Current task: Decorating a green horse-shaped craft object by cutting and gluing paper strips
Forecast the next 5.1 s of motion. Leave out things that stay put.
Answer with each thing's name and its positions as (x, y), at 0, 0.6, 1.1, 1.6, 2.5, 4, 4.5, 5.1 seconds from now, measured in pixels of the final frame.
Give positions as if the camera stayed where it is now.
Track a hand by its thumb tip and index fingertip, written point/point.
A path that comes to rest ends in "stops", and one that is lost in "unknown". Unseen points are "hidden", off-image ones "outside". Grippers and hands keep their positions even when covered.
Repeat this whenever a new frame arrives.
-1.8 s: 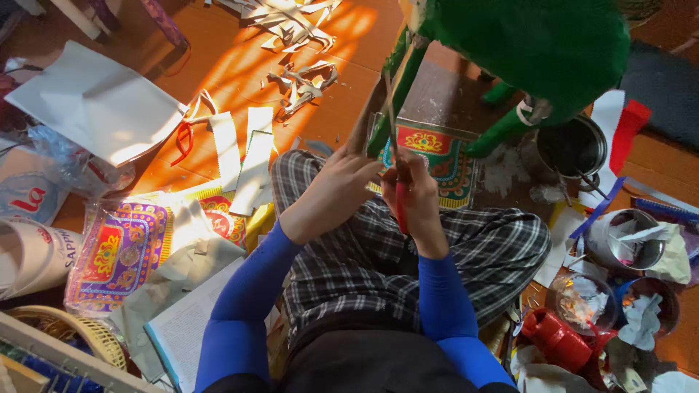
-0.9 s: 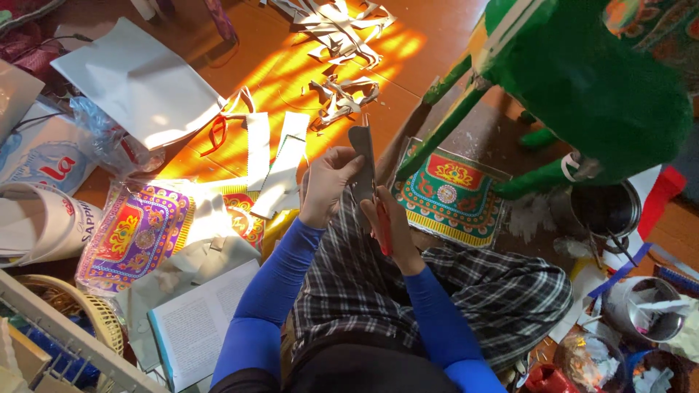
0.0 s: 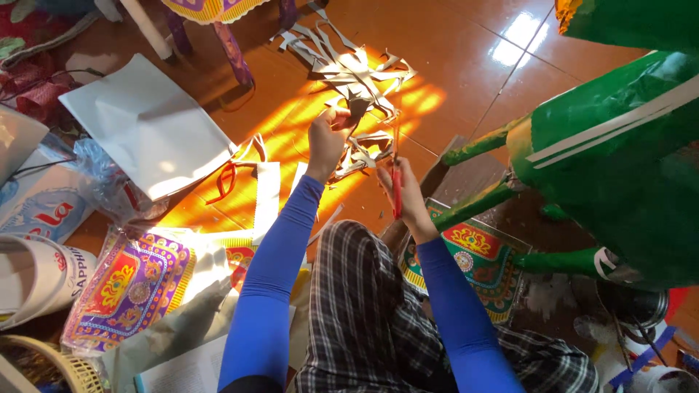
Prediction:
red-handled scissors: (395, 169) (435, 206) (383, 289) (405, 279) (387, 182) hidden hidden hidden
stack of grey scalloped paper strips: (354, 118) (371, 212) (405, 231) (407, 244) (388, 142) (446, 346) (436, 331) (461, 320)
left hand: (356, 125)/(352, 115) (320, 221)/(332, 213) (356, 229)/(359, 217) (395, 249)/(391, 237) (361, 134)/(368, 122) (452, 315)/(458, 318) (437, 300)/(444, 301) (450, 328)/(453, 309)
right hand: (376, 168)/(383, 165) (402, 213)/(421, 197) (366, 306)/(368, 294) (390, 293)/(389, 287) (366, 182)/(370, 174) outside outside (457, 349)/(461, 354)

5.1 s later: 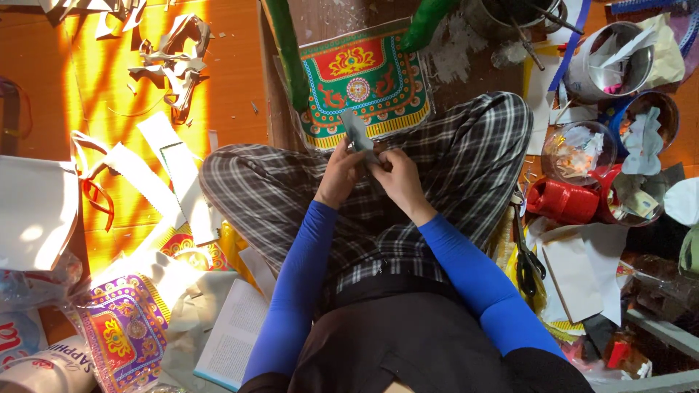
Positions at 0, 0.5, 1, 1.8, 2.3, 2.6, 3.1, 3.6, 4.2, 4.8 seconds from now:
stack of grey scalloped paper strips: (359, 136) (206, 104) (215, 120) stops
grey scalloped paper strip: hidden (397, 137) (360, 115) (358, 95) (355, 89) (360, 115) (356, 95) (356, 95) (360, 147) (356, 80)
green and red patterned saddle paper: (360, 87) (360, 87) (360, 87) (360, 87) (360, 87) (360, 87) (360, 87) (353, 106) (359, 165) (360, 94)
left hand: (362, 149)/(358, 129) (203, 102)/(209, 98) (322, 120)/(314, 118) (357, 85)/(354, 59) (359, 92)/(353, 61) (358, 98)/(351, 69) (268, 140)/(271, 129) (273, 136)/(277, 129) (310, 128)/(308, 123) (254, 62)/(257, 59)
right hand: (371, 165)/(377, 166) (381, 142)/(388, 149) (359, 124)/(358, 114) (357, 108)/(364, 104) (352, 118)/(351, 106) (355, 165)/(352, 150) (337, 154)/(339, 154) (332, 138)/(339, 136) (338, 211)/(321, 199) (485, 43)/(482, 52)

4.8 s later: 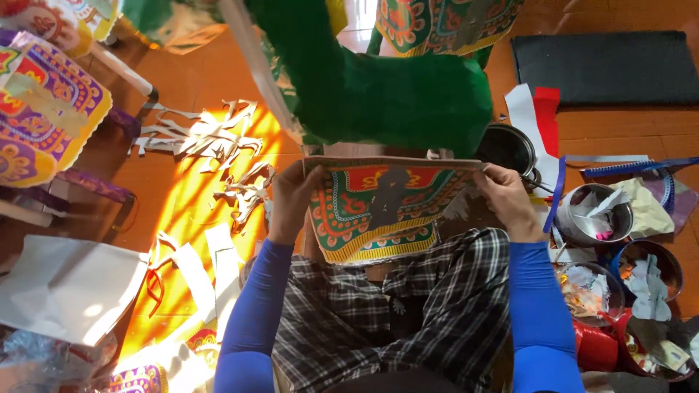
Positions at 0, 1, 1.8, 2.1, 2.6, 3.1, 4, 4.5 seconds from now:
grey scalloped paper strip: (388, 194) (396, 157) (394, 159) (392, 161) hidden hidden (402, 163) (402, 163)
green and red patterned saddle paper: (388, 199) (395, 156) (393, 156) (394, 157) (393, 157) (394, 157) (389, 159) (386, 166)
left hand: (323, 169)/(325, 168) (320, 134)/(319, 143) (316, 124)/(309, 138) (381, 109)/(379, 113) (432, 88)/(405, 68) (432, 90)/(404, 70) (336, 216)/(325, 190) (337, 218)/(325, 192)
right hand: (475, 171)/(473, 177) (478, 130)/(478, 140) (473, 129)/(475, 137) (475, 131)/(477, 138) (475, 121)/(496, 106) (475, 116)/(506, 86) (415, 143)/(409, 123) (418, 148)/(407, 130)

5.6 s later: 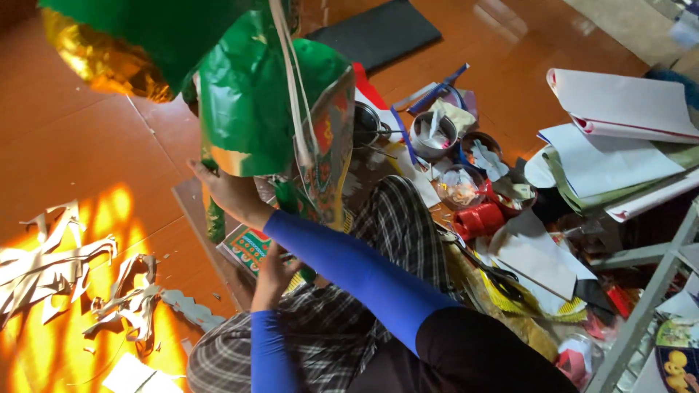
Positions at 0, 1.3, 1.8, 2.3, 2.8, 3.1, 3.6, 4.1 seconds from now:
green paper horse: (268, 104) (231, 159) (237, 157) (237, 167) (213, 164) (215, 164) (219, 174) (218, 167)
long wooden glue brush: hidden hidden hidden hidden (342, 164) (347, 161) (327, 55) (375, 80)
left hand: (298, 258)/(284, 241) (243, 264)/(223, 256) (243, 257)/(227, 250) (231, 274)/(211, 272) (229, 293)/(217, 289) (230, 281)/(201, 278) (243, 266)/(215, 264) (238, 262)/(207, 258)
right hand: (189, 164)/(199, 170) (295, 148)/(289, 142) (304, 138)/(304, 131) (372, 167)/(360, 160) (350, 180)/(347, 171) (364, 182)/(358, 173) (346, 112)/(341, 93) (377, 126)/(367, 112)

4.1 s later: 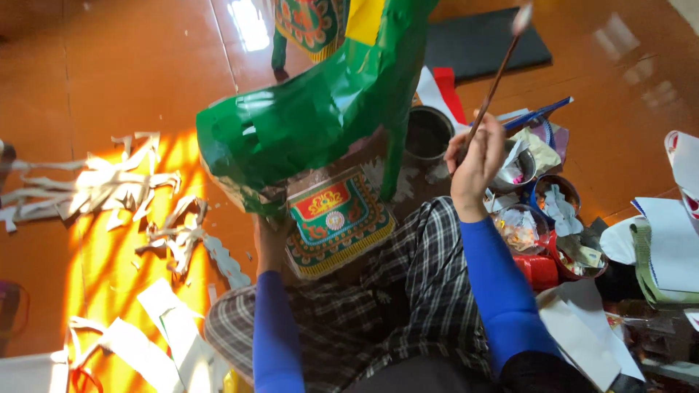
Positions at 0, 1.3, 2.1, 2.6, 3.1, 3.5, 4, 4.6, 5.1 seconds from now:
long wooden glue brush: (494, 82) (406, 182) (296, 190) (301, 191) (379, 162) (329, 171) (310, 189) (427, 151) (432, 146)
left hand: (293, 217)/(268, 204) (281, 231)/(254, 219) (284, 225)/(263, 213) (284, 224)/(263, 213) (283, 224)/(261, 213) (282, 224)/(260, 213) (284, 222)/(261, 213) (277, 231)/(267, 229) (302, 249)/(293, 254)
right hand: (478, 127)/(472, 112) (419, 212)/(410, 207) (324, 219)/(315, 213) (317, 224)/(319, 217) (382, 200)/(372, 194) (351, 203)/(344, 200) (324, 218)/(328, 214) (429, 171)/(426, 162) (436, 153)/(437, 153)

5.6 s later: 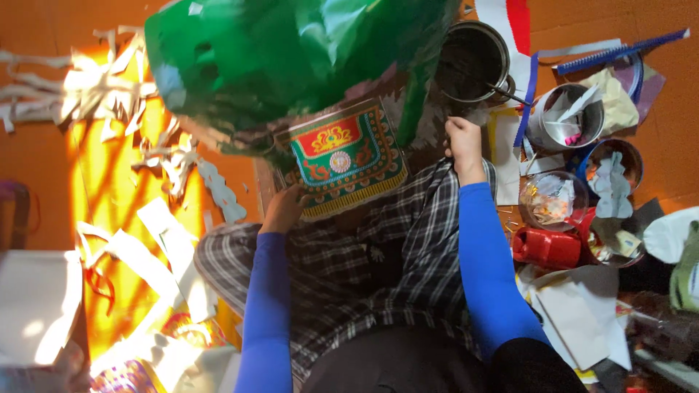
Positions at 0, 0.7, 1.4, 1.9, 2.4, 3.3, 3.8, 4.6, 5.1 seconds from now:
stack of grey scalloped paper strips: (221, 191) (221, 191) (221, 191) (221, 191) (214, 177) (303, 197) (327, 194) (331, 195) (216, 178)
long wooden glue brush: (449, 118) hidden hidden (359, 207) (330, 142) (438, 75) hidden hidden hidden
left hand: (311, 197)/(304, 194) (320, 200)/(316, 194) (318, 201)/(315, 198) (243, 174)/(235, 165) (222, 183)/(207, 185) (300, 202)/(303, 196) (328, 192)/(331, 188) (345, 211)/(340, 195) (231, 182)/(223, 172)
right hand: (448, 122)/(445, 118) (380, 205)/(372, 194) (376, 207)/(362, 191) (382, 227)/(372, 207) (349, 189)/(344, 180) (435, 112)/(439, 88) (330, 222)/(337, 220) (345, 224)/(343, 224) (357, 203)/(369, 182)

